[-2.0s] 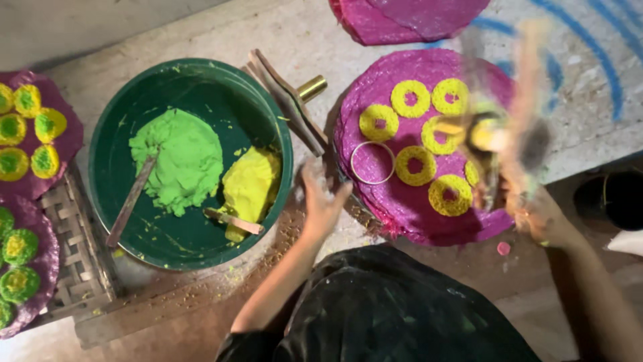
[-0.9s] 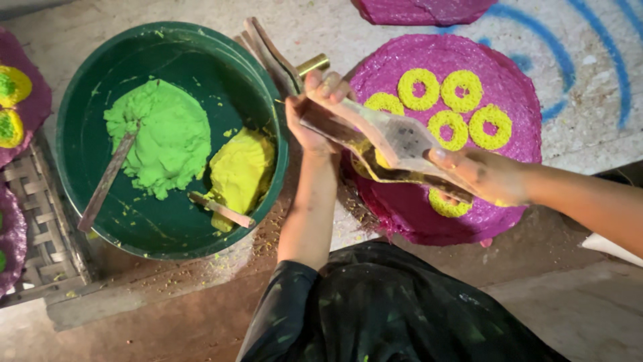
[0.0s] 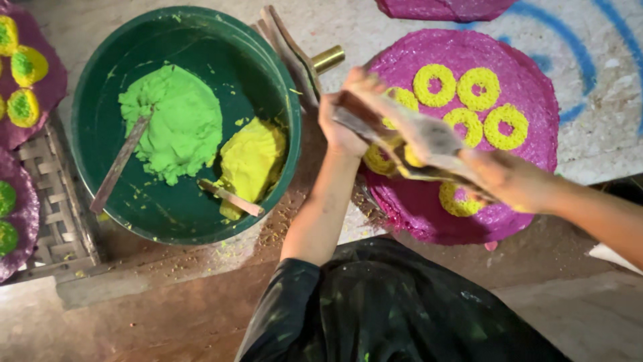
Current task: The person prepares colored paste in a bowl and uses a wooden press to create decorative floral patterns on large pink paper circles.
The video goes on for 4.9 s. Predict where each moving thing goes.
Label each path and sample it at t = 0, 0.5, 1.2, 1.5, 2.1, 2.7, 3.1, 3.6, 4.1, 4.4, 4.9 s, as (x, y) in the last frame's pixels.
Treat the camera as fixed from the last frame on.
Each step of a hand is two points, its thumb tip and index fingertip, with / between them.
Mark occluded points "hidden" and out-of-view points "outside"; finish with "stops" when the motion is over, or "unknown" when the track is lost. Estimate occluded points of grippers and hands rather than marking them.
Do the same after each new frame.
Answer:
wooden press with brass nozzle and yellow paste: (422, 144) (560, 141) outside outside outside stops
wooden press with brass nozzle and green paste: (299, 66) (299, 66) (299, 66) (299, 66) (302, 28) outside outside outside outside outside outside
thin pale ring mold: (382, 155) (392, 158) (300, 205) stops
left hand: (330, 86)/(366, 73) (397, 183)/(379, 120) (323, 229)/(286, 192) (309, 233)/(268, 200) (302, 276)/(302, 241) (321, 320)/(324, 297) (200, 346)/(210, 323) (31, 321)/(70, 295) (101, 222)/(95, 202) (98, 208)/(90, 192) (74, 196)/(33, 178)
right hand: (462, 157)/(469, 191) (631, 185)/(532, 177) outside outside (324, 29)/(343, 32) (355, 313)/(318, 262) outside/(244, 331) (168, 176)/(160, 175) (77, 183)/(1, 190) (103, 174)/(45, 178) (103, 213)/(36, 208)

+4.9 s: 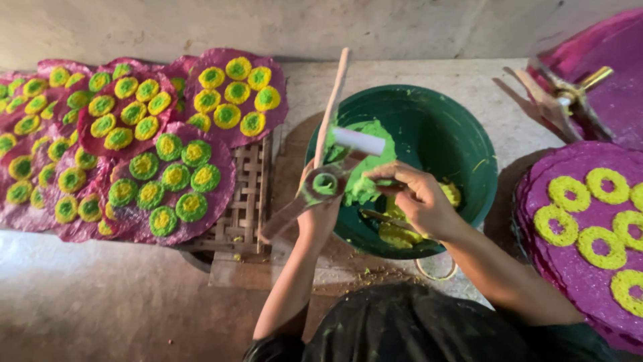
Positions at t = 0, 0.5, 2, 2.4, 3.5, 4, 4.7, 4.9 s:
wooden press with brass nozzle and green paste: (325, 173) (282, 161) (301, 144) (296, 142) (338, 168) (334, 164) (307, 137) (308, 129)
long flat spatula with green paste: (345, 168) (345, 168) (379, 178) (428, 177) (427, 162) (433, 160) (391, 161) (377, 179)
left hand: (345, 181)/(324, 160) (304, 170)/(296, 164) (320, 149)/(303, 131) (307, 148)/(285, 128) (350, 177)/(344, 149) (346, 172)/(336, 145) (325, 145)/(313, 123) (322, 143)/(302, 112)
right hand: (399, 196)/(367, 176) (379, 163)/(362, 147) (395, 196)/(374, 163) (428, 186)/(419, 179) (385, 184)/(381, 175) (390, 174)/(388, 165) (389, 172)/(376, 152) (371, 181)/(362, 161)

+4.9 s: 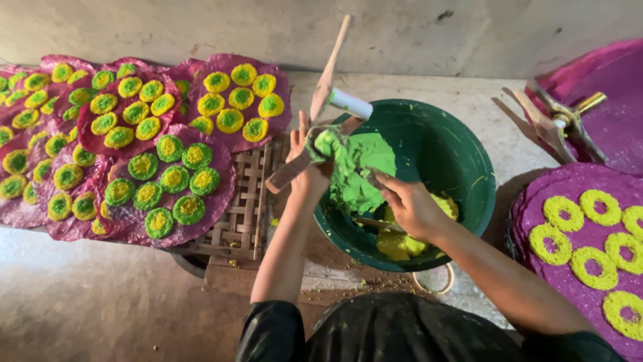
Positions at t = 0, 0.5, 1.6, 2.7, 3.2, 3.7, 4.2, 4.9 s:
wooden press with brass nozzle and green paste: (320, 136) (344, 172) (330, 168) (314, 135) (299, 129) (418, 230) (524, 263) outside
long flat spatula with green paste: (387, 189) (422, 164) (477, 132) (376, 175) (358, 197) stops
left hand: (332, 151)/(315, 119) (360, 182)/(357, 161) (341, 182)/(334, 149) (324, 144)/(304, 117) (312, 157)/(308, 146) (413, 254)/(411, 224) (497, 300)/(517, 273) (596, 176)/(611, 182)
right hand: (379, 190)/(371, 171) (384, 186)/(380, 177) (437, 163)/(427, 161) (372, 183)/(359, 161) (369, 182)/(371, 164) (471, 243)/(478, 213) (592, 312)/(602, 225) outside

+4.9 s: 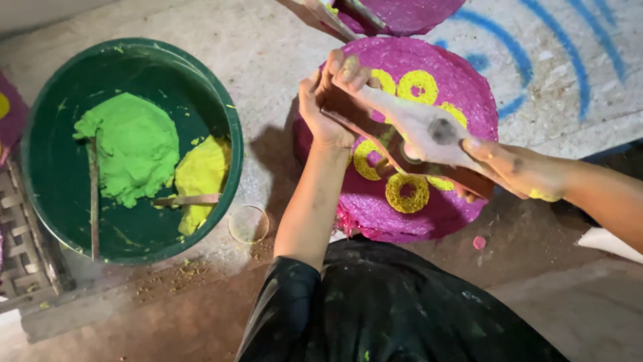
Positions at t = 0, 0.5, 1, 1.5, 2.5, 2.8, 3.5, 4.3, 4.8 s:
wooden press with brass nozzle and green paste: (417, 136) (393, 136) (375, 118) (355, 124) (358, 93) (378, 80) (395, 68) (419, 107) (439, 145)
left hand: (313, 74)/(332, 74) (300, 79)/(317, 85) (255, 62)/(281, 62) (254, 77)/(272, 80) (255, 39)/(281, 51) (269, 5)/(288, 19) (299, 3)/(322, 18) (339, 42)/(351, 56) (353, 74)/(365, 86)
right hand: (467, 144)/(458, 183) (435, 147)/(442, 183) (424, 123)/(410, 155) (399, 126)/(405, 163) (399, 96)/(413, 131) (428, 91)/(419, 134) (430, 76)/(433, 103) (454, 116)/(451, 138) (478, 160)/(480, 197)

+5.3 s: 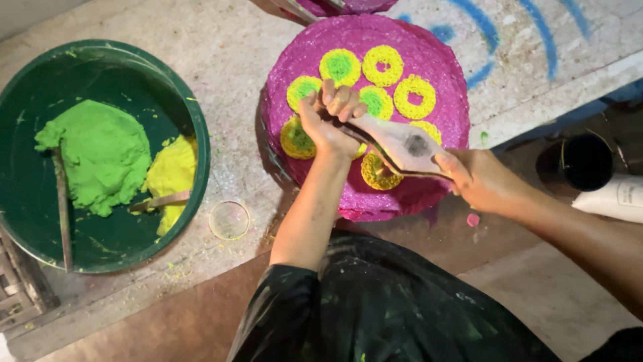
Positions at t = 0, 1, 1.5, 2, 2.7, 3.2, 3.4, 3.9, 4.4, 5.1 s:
wooden press with brass nozzle and green paste: (404, 145) (444, 131) (429, 120) (358, 334) outside outside outside outside outside outside
long flat spatula with green paste: (63, 210) (63, 210) (63, 210) (63, 210) (63, 210) (131, 159) (84, 146) (86, 212) outside outside
left hand: (313, 90)/(325, 101) (364, 76)/(383, 91) (441, 182)/(454, 142) (339, 325)/(342, 302) (51, 300)/(66, 273) outside outside (6, 207)/outside outside outside
right hand: (441, 153)/(442, 177) (480, 143)/(472, 149) (490, 172)/(466, 160) (401, 349)/(391, 290) outside (142, 173)/(136, 170) (106, 155)/(102, 145) (103, 220)/(86, 209) outside/(11, 214) outside

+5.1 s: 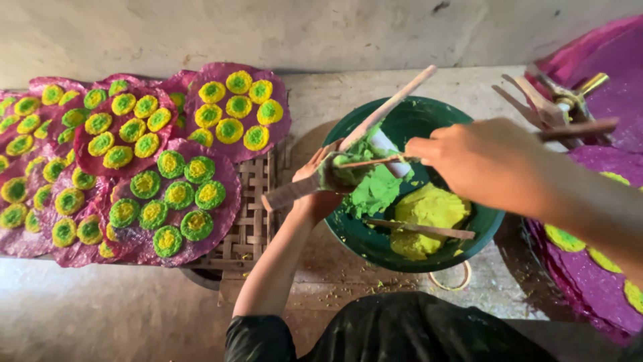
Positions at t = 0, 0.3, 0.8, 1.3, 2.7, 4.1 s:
wooden press with brass nozzle and green paste: (340, 166) (348, 169) (342, 167) (347, 175) (312, 140) (570, 292)
long flat spatula with green paste: (477, 144) (437, 158) (469, 139) (449, 150) (382, 168) (474, 220)
left hand: (357, 179)/(343, 144) (368, 181)/(355, 147) (360, 177)/(353, 153) (368, 186)/(360, 171) (334, 152)/(305, 118) (549, 321)/(568, 301)
right hand: (445, 161)/(418, 154) (395, 176)/(388, 172) (424, 156)/(421, 153) (402, 174)/(394, 173) (379, 178)/(370, 156) (616, 320)/(623, 277)

